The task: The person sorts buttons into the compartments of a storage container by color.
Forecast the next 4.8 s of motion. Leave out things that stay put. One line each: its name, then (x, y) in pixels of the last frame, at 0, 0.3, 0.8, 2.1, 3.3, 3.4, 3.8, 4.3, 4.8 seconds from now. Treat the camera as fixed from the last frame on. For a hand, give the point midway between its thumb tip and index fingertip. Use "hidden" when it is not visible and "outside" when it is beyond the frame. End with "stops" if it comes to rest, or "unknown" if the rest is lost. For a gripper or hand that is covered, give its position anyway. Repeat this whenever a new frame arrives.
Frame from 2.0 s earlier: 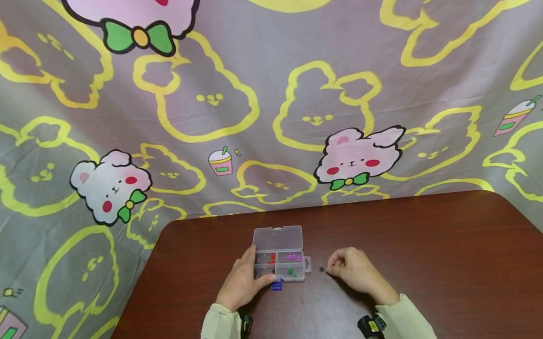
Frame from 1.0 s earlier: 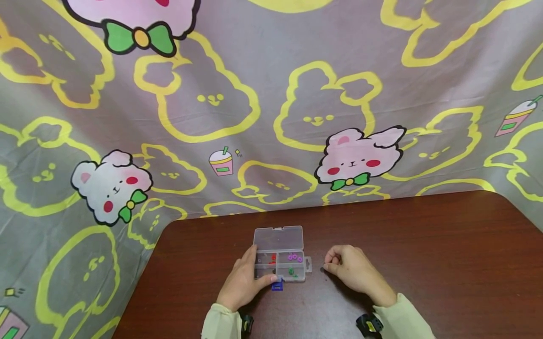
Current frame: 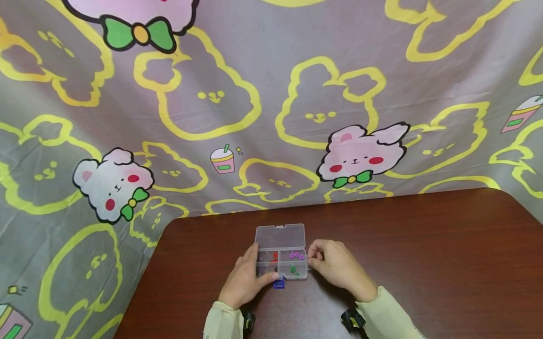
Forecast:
small black button: (308, 259) (302, 260) (294, 261) (276, 265) hidden hidden hidden hidden hidden
right hand: (309, 261) (303, 262) (294, 262) (277, 266) stops

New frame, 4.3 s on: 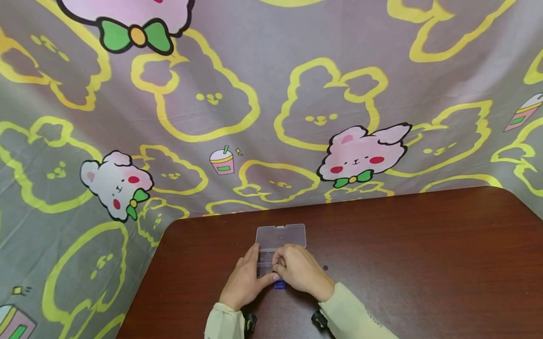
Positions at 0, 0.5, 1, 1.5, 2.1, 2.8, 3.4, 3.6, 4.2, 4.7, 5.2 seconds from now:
right hand: (274, 268) (275, 268) (280, 267) (288, 264) (299, 263) (312, 264) (320, 264) (321, 265) (324, 269) stops

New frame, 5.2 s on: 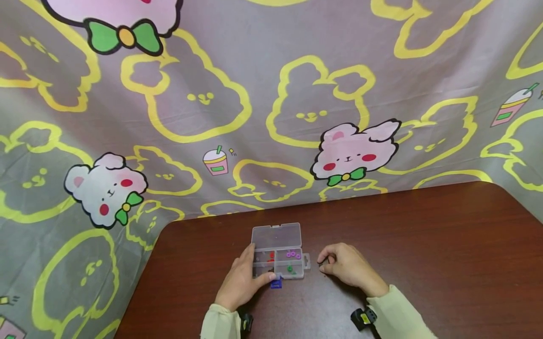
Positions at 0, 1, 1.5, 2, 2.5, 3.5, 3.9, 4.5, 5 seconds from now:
small black button: (321, 264) (322, 264) (321, 264) (321, 263) (320, 263) (312, 256) (303, 256) (290, 259) (281, 261)
right hand: (320, 268) (322, 269) (322, 268) (322, 268) (321, 266) (312, 259) (303, 260) (290, 262) (281, 264)

